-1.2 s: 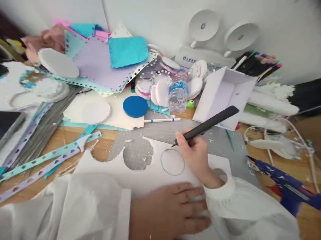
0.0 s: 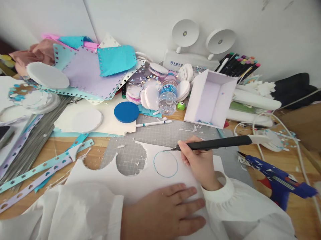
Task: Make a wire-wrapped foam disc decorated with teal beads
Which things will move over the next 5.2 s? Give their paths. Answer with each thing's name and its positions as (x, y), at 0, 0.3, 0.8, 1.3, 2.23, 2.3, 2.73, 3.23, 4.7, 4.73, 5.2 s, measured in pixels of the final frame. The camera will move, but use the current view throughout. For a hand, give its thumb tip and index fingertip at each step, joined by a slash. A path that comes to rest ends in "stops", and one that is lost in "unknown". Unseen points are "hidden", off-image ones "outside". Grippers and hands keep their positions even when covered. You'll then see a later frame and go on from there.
black utility knife: (212, 144) (214, 146) (218, 150) (220, 155) (235, 176) (252, 170) (235, 175) (228, 174) (256, 179) (248, 180) (226, 191)
left hand: (187, 237)/(204, 222) outside/(205, 222) outside/(205, 222) outside/(206, 223) outside/(207, 224) outside/(207, 223) outside/(208, 224) outside/(208, 225) (188, 233)/(205, 205) (188, 233)/(204, 204) (188, 230)/(199, 201)
right hand: (178, 142)/(186, 150) (177, 144)/(182, 151) (182, 142)/(190, 155) (184, 151)/(188, 155) (203, 158)/(194, 153) (217, 150)/(204, 147) (192, 160)/(190, 154) (191, 162)/(186, 157) (203, 153)/(201, 147) (200, 153)/(198, 148) (186, 162)/(185, 159)

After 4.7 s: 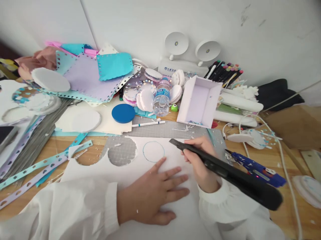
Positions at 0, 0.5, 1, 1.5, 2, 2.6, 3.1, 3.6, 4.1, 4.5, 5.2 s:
black utility knife: (226, 170) (208, 181) (201, 188) (213, 184) (201, 169) (200, 169) (200, 164) (207, 156) (205, 157) (212, 144) (201, 141)
right hand: (188, 150)/(186, 145) (176, 158)/(175, 155) (172, 161)/(173, 162) (181, 163)/(179, 161) (172, 165)/(166, 162) (173, 169)/(165, 166) (175, 169)/(169, 168) (183, 163)/(178, 164) (178, 166)/(172, 164) (179, 152)/(181, 148) (184, 145)/(183, 145)

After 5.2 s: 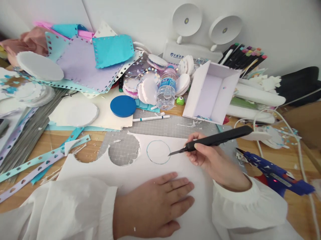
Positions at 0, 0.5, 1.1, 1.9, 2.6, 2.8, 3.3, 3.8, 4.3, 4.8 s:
black utility knife: (213, 140) (212, 143) (207, 134) (198, 134) (209, 133) (204, 132) (214, 133) (208, 135) (210, 136) (207, 137)
right hand: (192, 143)/(190, 143) (196, 144)/(193, 138) (194, 145)/(197, 136) (183, 146)/(190, 137) (191, 145)/(198, 134) (187, 145)/(194, 134) (194, 145)/(203, 134) (190, 147)/(197, 137) (192, 148)/(198, 137) (185, 151)/(194, 138)

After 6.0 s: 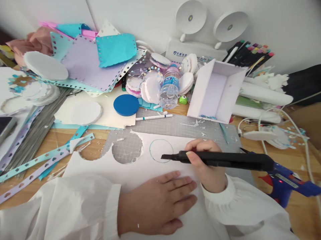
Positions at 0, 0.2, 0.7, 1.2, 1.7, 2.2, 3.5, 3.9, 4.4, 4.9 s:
black utility knife: (220, 159) (216, 165) (219, 189) (217, 181) (221, 176) (220, 162) (198, 201) (197, 200) (192, 202) (212, 202)
left hand: (185, 227)/(197, 200) (185, 227)/(197, 198) (185, 228)/(198, 199) (185, 231)/(197, 203) (186, 231)/(197, 204) (185, 231)/(197, 204) (182, 231)/(189, 210) (181, 232)/(183, 215) (180, 232)/(180, 216) (185, 233)/(195, 207)
right hand: (187, 152)/(198, 158) (180, 159)/(190, 159) (174, 173)/(171, 168) (180, 173)/(175, 171) (186, 175)/(181, 170) (189, 166)/(187, 164) (167, 173)/(162, 167) (169, 173)/(163, 170) (165, 175)/(160, 174) (178, 177)/(170, 173)

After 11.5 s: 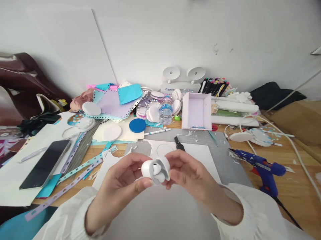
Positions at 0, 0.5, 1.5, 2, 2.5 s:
white round earbud case: (156, 170) (162, 170) (167, 155) (170, 154) (156, 175)
left hand: (153, 180)/(153, 164) (147, 173)/(154, 165) unknown
right hand: (169, 174)/(163, 165) (166, 179)/(168, 171) (172, 156)/(174, 155) (175, 156)/(176, 156) (161, 183)/(166, 168)

